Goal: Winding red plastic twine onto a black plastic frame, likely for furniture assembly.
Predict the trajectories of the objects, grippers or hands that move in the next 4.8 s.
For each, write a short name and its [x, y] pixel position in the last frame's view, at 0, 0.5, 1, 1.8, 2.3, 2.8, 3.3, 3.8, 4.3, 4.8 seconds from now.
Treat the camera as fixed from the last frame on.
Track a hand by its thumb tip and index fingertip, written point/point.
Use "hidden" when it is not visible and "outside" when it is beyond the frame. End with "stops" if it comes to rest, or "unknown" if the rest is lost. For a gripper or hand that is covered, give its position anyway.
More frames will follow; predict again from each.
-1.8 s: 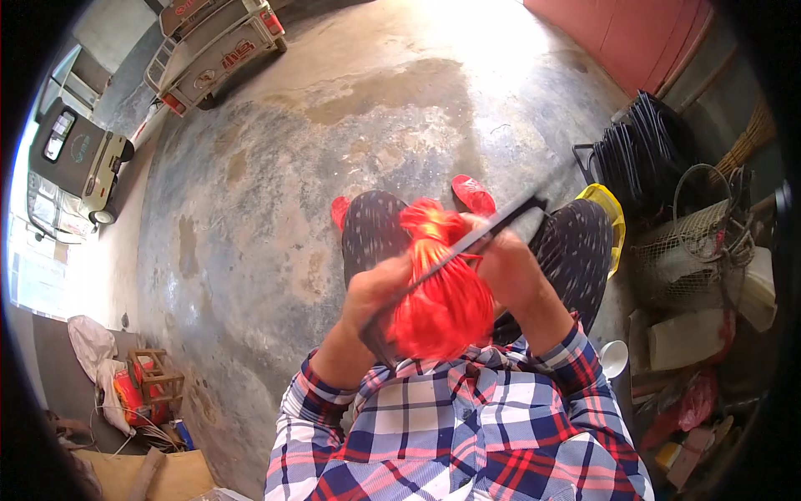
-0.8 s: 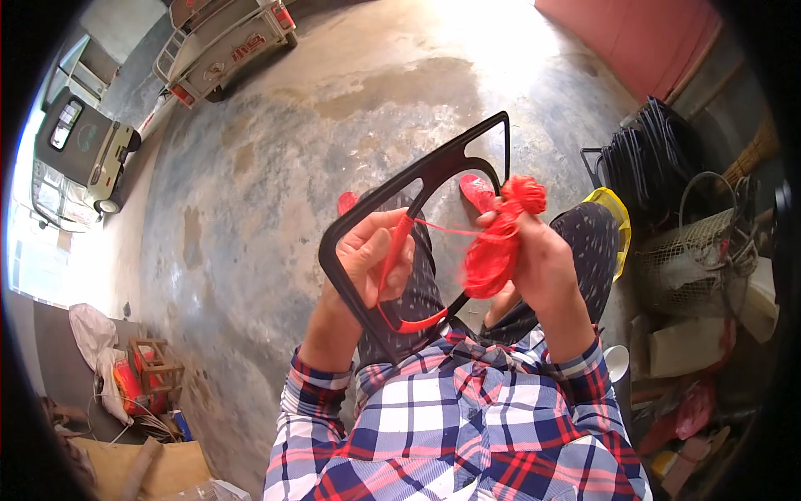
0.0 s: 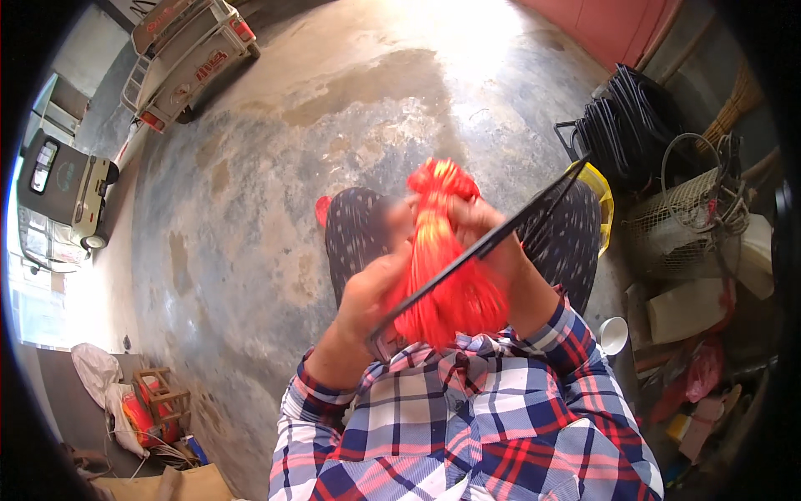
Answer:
black plastic frame: [482, 247] [450, 188] [418, 171] [394, 169] [378, 165] [412, 162] [457, 252] [460, 210] [416, 169] [398, 166]
bundle of red plastic twine: [443, 250] [490, 219] [470, 266] [459, 210] [466, 243] [413, 276] [418, 288] [435, 193] [477, 250] [472, 257]
left hand: [387, 245]/[427, 224] [350, 234]/[414, 235] [387, 234]/[402, 206] [366, 252]/[373, 203] [341, 242]/[354, 210] [313, 229]/[382, 213] [376, 263]/[415, 235] [336, 235]/[431, 249] [375, 245]/[392, 214] [350, 240]/[368, 195]
right hand: [450, 201]/[407, 204] [532, 206]/[488, 180] [492, 269]/[459, 259] [496, 177]/[438, 175] [503, 203]/[454, 214] [412, 275]/[406, 227] [425, 239]/[394, 238] [476, 193]/[458, 184] [499, 244]/[452, 231] [501, 221]/[448, 231]

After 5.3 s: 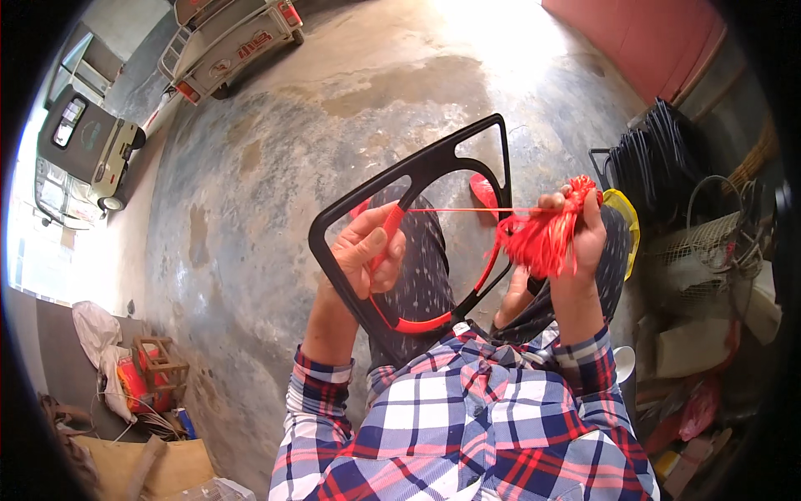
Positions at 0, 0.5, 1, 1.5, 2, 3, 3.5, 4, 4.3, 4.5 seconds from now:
black plastic frame: [428, 164] [459, 184] [497, 216] [501, 202] [462, 169] [421, 161] [438, 162] [479, 201] [520, 262] [496, 204]
bundle of red plastic twine: [551, 232] [438, 238] [453, 260] [475, 218] [496, 266] [520, 264] [486, 242] [449, 262] [479, 255] [473, 219]
left hand: [373, 231]/[393, 200] [379, 226]/[434, 206] [419, 257]/[456, 240] [382, 220]/[466, 233] [414, 238]/[427, 208] [373, 232]/[391, 195] [375, 222]/[409, 198] [424, 243]/[456, 226] [421, 233]/[481, 244] [365, 229]/[465, 236]
right hand: [598, 191]/[573, 188] [457, 230]/[466, 207] [514, 232]/[473, 212] [519, 205]/[497, 193] [527, 215]/[479, 219] [553, 219]/[504, 236] [505, 244]/[476, 207] [500, 225]/[482, 230] [507, 214]/[472, 204] [501, 226]/[487, 215]

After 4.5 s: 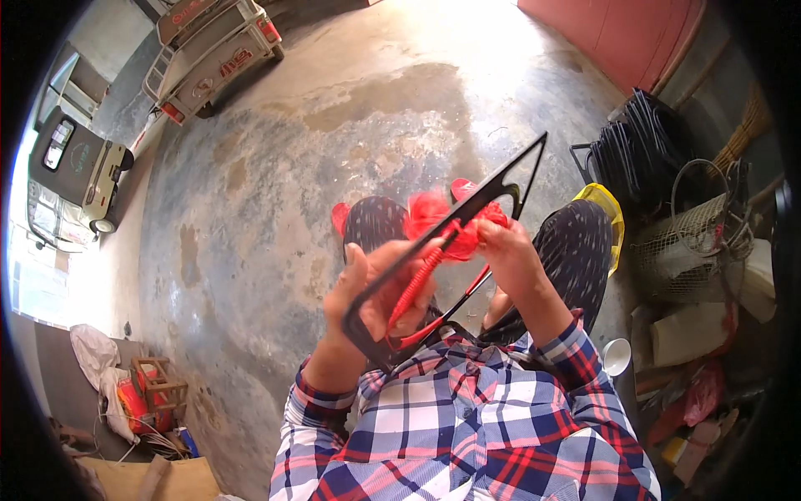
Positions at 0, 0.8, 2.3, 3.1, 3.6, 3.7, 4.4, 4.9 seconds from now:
black plastic frame: [466, 209] [393, 173] [448, 184] [355, 174] [426, 173] [437, 189] [471, 209] [371, 171]
bundle of red plastic twine: [451, 225] [542, 209] [510, 240] [594, 256] [434, 283] [411, 258] [447, 215] [600, 296]
left hand: [339, 241]/[439, 242] [350, 241]/[366, 213] [379, 250]/[413, 222] [320, 243]/[332, 205] [319, 231]/[400, 218] [342, 231]/[414, 211] [349, 230]/[443, 242] [335, 237]/[351, 199]
right hand: [478, 230]/[465, 220] [581, 185]/[559, 180] [556, 210]/[506, 199] [613, 218]/[587, 223] [456, 296]/[433, 252] [427, 258]/[429, 214] [474, 228]/[466, 209] [658, 264]/[617, 270]

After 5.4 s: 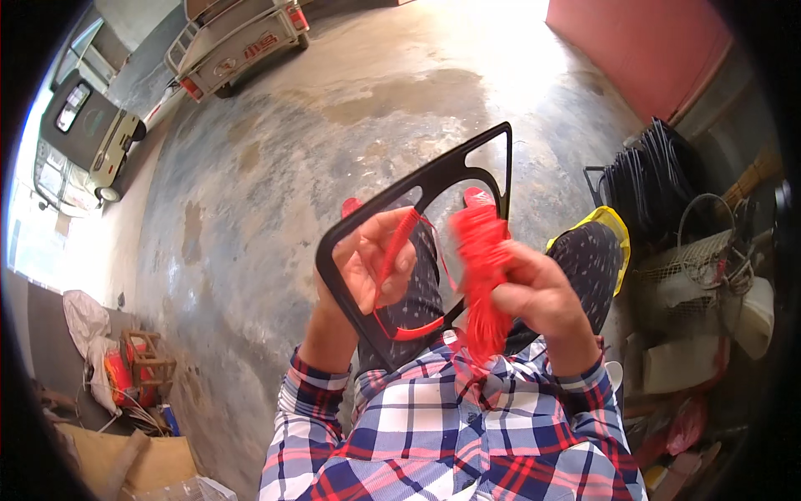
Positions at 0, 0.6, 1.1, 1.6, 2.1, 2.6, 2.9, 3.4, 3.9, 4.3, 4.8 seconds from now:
black plastic frame: [438, 175] [510, 283] [470, 195] [432, 176] [476, 189] [526, 290] [499, 224] [468, 190] [442, 177] [439, 179] [481, 190]
bundle of red plastic twine: [483, 278] [455, 303] [550, 261] [559, 267] [445, 278] [463, 305] [478, 250] [545, 252] [544, 239] [560, 246] [452, 270]
left hand: [342, 220]/[409, 211] [421, 244]/[457, 237] [371, 228]/[438, 226] [376, 233]/[397, 193] [359, 219]/[441, 211] [423, 235]/[476, 240] [369, 222]/[469, 244] [398, 254]/[435, 225] [391, 239]/[411, 201] [383, 229]/[408, 206] [363, 210]/[452, 218]
right hand: [493, 296]/[471, 245] [471, 235]/[435, 241] [584, 227]/[535, 203] [605, 225]/[565, 230] [447, 280]/[448, 229] [479, 255]/[440, 247] [514, 234]/[491, 227] [594, 233]/[562, 228] [599, 207]/[558, 191] [597, 209]/[579, 205] [450, 284]/[458, 238]

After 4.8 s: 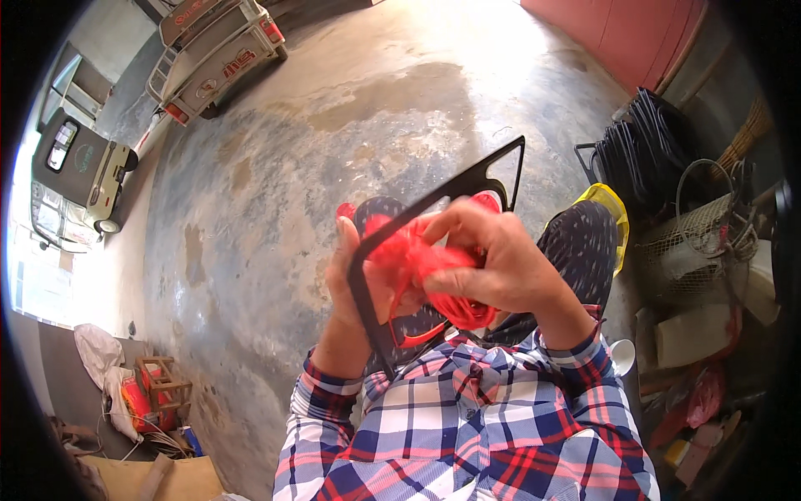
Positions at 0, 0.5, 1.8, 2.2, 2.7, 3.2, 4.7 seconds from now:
black plastic frame: [453, 185] [499, 274] [434, 181] [449, 182] [483, 248] [463, 201] [394, 179]
bundle of red plastic twine: [432, 269] [450, 301] [543, 186] [426, 276] [448, 290] [489, 270] [522, 231]
left hand: [337, 220]/[429, 217] [399, 249]/[443, 235] [375, 240]/[402, 212] [343, 211]/[404, 201] [410, 251]/[440, 242] [350, 223]/[436, 227] [346, 231]/[376, 210]
right hand: [431, 283]/[435, 236] [457, 240]/[431, 243] [588, 170]/[563, 158] [441, 287]/[437, 247] [464, 246]/[437, 247] [525, 242]/[491, 241] [550, 191]/[534, 199]

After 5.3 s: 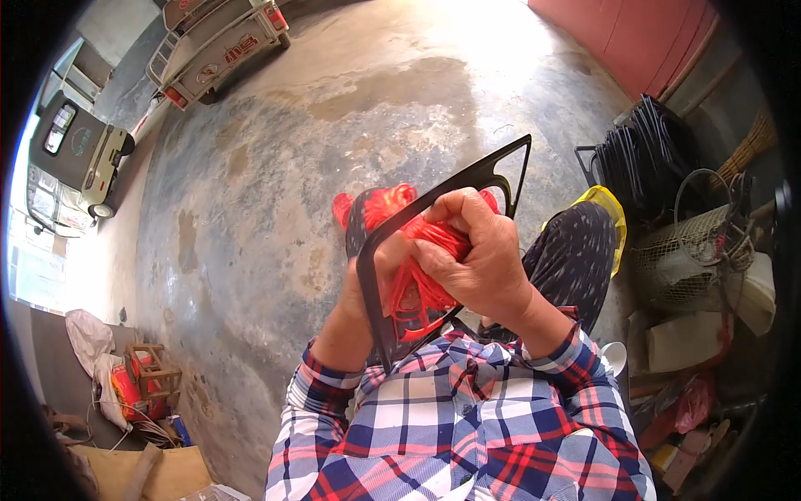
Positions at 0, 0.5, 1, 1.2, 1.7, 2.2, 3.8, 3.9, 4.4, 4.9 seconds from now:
black plastic frame: [444, 189] [500, 268] [477, 191] [457, 179] [420, 171] [444, 170] [361, 165] [378, 163] [452, 185] [498, 247]
bundle of red plastic twine: [413, 248] [452, 281] [485, 241] [543, 218] [528, 280] [442, 280] [567, 308] [547, 258] [425, 236] [451, 254]
left hand: [387, 225]/[423, 213] [409, 227]/[461, 216] [339, 206]/[441, 215] [366, 217]/[424, 210] [367, 223]/[393, 195] [340, 202]/[411, 200] [328, 216]/[347, 190] [334, 212]/[361, 191] [393, 220]/[444, 206] [400, 209]/[453, 203]
right hand: [419, 243]/[433, 208] [483, 215]/[434, 218] [521, 224]/[497, 214] [610, 203]/[572, 190] [563, 223]/[519, 244] [459, 294]/[436, 247] [593, 273]/[560, 280] [558, 227]/[535, 227] [434, 233]/[447, 211] [481, 200]/[444, 200]

